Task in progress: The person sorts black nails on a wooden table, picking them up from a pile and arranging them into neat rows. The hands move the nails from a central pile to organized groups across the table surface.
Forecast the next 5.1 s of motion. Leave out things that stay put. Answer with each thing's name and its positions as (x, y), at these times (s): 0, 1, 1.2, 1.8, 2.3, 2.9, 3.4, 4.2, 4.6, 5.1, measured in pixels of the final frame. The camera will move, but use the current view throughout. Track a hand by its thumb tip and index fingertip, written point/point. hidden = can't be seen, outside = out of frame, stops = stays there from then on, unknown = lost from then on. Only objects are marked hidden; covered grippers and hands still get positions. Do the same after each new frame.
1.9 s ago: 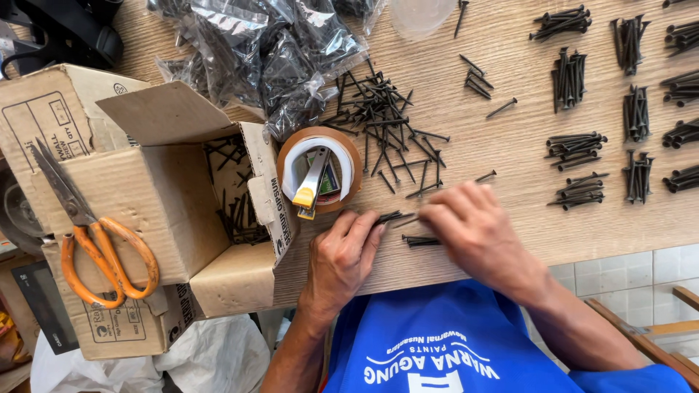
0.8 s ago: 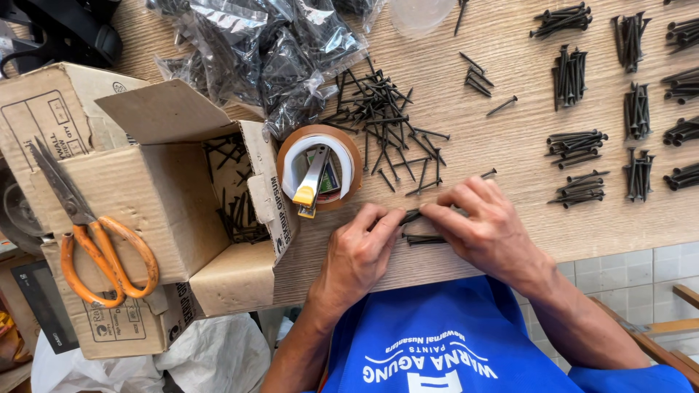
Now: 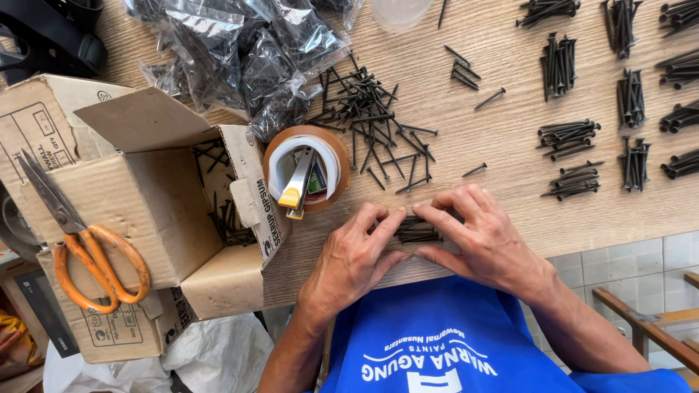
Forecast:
bunch of black nails: (415, 229) (686, 219) outside outside outside hidden hidden hidden hidden hidden
bunch of black nails: hidden hidden hidden hidden hidden hidden (407, 183) (410, 212) (401, 221) (401, 235)
left hand: (403, 252)/(406, 210) (651, 232)/(658, 211) outside outside outside (448, 181)/(435, 162) (401, 203)/(397, 181) (380, 227)/(391, 218) (384, 234)/(384, 222) (377, 236)/(388, 228)
right hand: (417, 242)/(417, 211) (682, 228)/(677, 207) outside outside outside (527, 172)/(529, 150) (425, 186)/(421, 177) (451, 215)/(446, 210) (425, 230)/(421, 223) (400, 200)/(400, 202)

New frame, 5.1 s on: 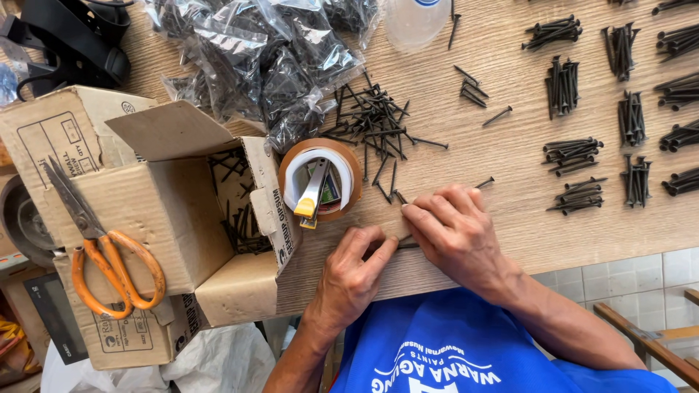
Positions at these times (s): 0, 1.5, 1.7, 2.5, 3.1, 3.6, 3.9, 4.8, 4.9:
left hand: (383, 245)/(394, 237) (390, 249)/(403, 248) (391, 250)/(404, 250) (420, 248)/(404, 223) (423, 246)/(397, 196) (410, 234)/(387, 195) (416, 227)/(394, 194) (414, 243)/(392, 203) (416, 252)/(396, 216)
right hand: (406, 209)/(406, 211) (437, 212)/(435, 199) (422, 198)/(401, 192) (410, 168)/(399, 170) (419, 163)/(412, 175) (423, 174)/(425, 174) (434, 181)/(436, 187) (468, 182)/(458, 175) (486, 162)/(479, 154)

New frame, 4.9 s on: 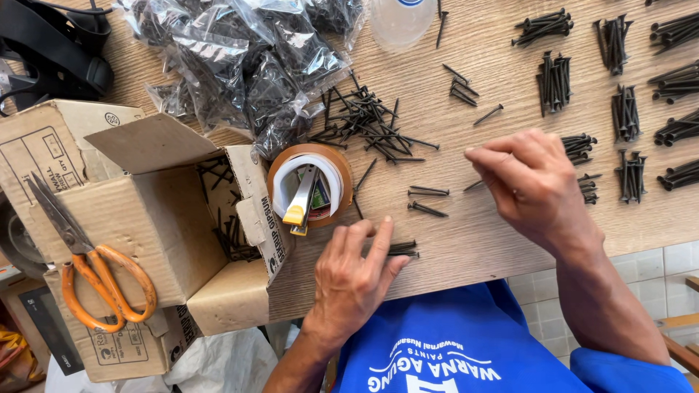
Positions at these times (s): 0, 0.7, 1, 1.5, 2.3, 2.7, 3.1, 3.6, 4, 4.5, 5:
bunch of black nails: (403, 249) (403, 249) (403, 249) (400, 248) (524, 250) outside outside outside outside hidden hidden
left hand: (408, 255)/(387, 219) (426, 207)/(428, 194) (415, 209)/(422, 191) (391, 261)/(383, 237) (500, 260)/(509, 243) outside outside outside outside (447, 191)/(435, 174) (391, 198)/(382, 172)
right hand: (476, 162)/(469, 154) (447, 135)/(450, 138) (439, 182)/(439, 178) (411, 226)/(405, 215) (541, 261)/(523, 243) outside outside outside outside (488, 194)/(487, 176) (381, 153)/(383, 148)

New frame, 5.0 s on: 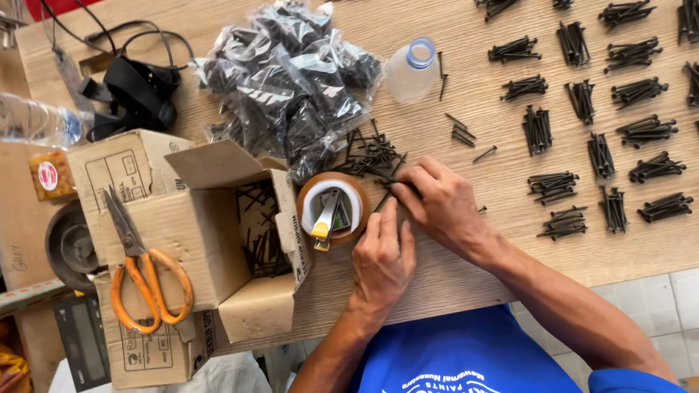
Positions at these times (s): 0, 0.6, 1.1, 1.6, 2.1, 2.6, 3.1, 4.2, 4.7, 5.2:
bunch of black nails: hidden (415, 237) (412, 240) (417, 249) (418, 253) (419, 256) (419, 256) (413, 259) stops
left hand: (405, 222)/(397, 198) (393, 234)/(399, 209) (414, 249)/(419, 236) (409, 254)/(410, 239) (405, 261)/(411, 259) (405, 262)/(411, 259) (407, 266)/(415, 263) (367, 248)/(374, 231) (391, 245)/(391, 222) (392, 244)/(392, 223)
right hand: (395, 184)/(398, 180) (426, 240)/(426, 234) (408, 200)/(409, 190) (428, 239)/(423, 241) (396, 213)/(398, 209) (415, 218)/(418, 218) (421, 232)/(421, 232) (397, 231)/(394, 240) (394, 193)/(392, 195) (397, 218)/(401, 218)

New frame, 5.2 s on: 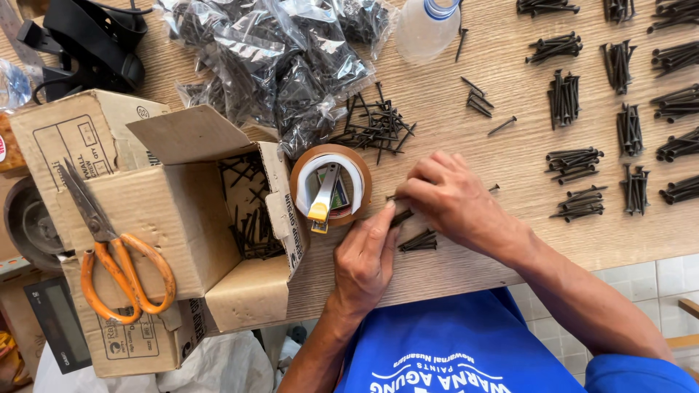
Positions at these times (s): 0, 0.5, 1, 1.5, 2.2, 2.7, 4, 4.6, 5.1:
bunch of black nails: (418, 241) (418, 241) (418, 241) (418, 241) (418, 241) (418, 241) (414, 242) (425, 242) (574, 248)
left hand: (396, 225)/(396, 203) (386, 239)/(383, 219) (397, 226)/(400, 207) (396, 224)/(399, 205) (401, 225)/(403, 204) (396, 222)/(395, 200) (418, 260)/(410, 224) (414, 251)/(421, 234) (566, 262)/(573, 249)
right hand: (401, 196)/(405, 196) (407, 213)/(403, 210) (418, 208)/(423, 206) (474, 143)/(482, 140) (423, 139)/(416, 144) (413, 193)/(410, 197) (416, 248)/(411, 230) (441, 247)/(425, 233) (581, 261)/(566, 242)

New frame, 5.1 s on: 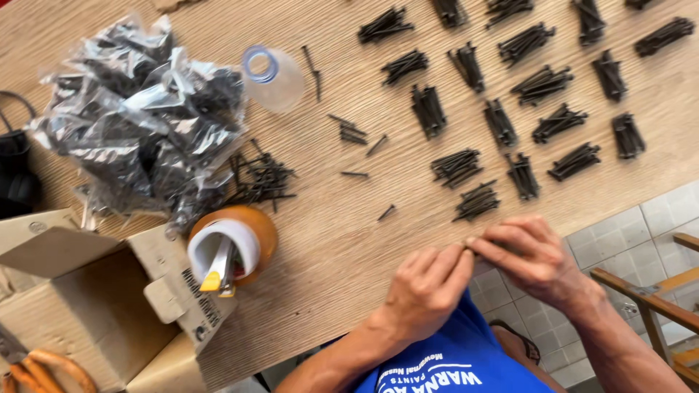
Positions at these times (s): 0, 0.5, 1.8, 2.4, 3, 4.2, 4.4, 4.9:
bunch of black nails: (473, 248) outside (669, 77) hidden hidden hidden hidden hidden
small bunch of black nails: hidden hidden hidden (267, 179) (306, 209) (335, 240) (333, 259) (318, 272)
left hand: (463, 266)/(470, 250) (693, 161)/(693, 130) (529, 198)/(511, 176) (316, 232)/(300, 215) (313, 243)/(285, 219) (300, 269)/(293, 254) (300, 277)/(292, 263) (314, 288)/(299, 263)
right hand: (490, 256)/(474, 239) (687, 135)/(690, 127) (659, 119)/(666, 95) (274, 179)/(261, 158) (315, 217)/(314, 207) (346, 252)/(348, 249) (341, 273)/(347, 268) (340, 274)/(335, 272)

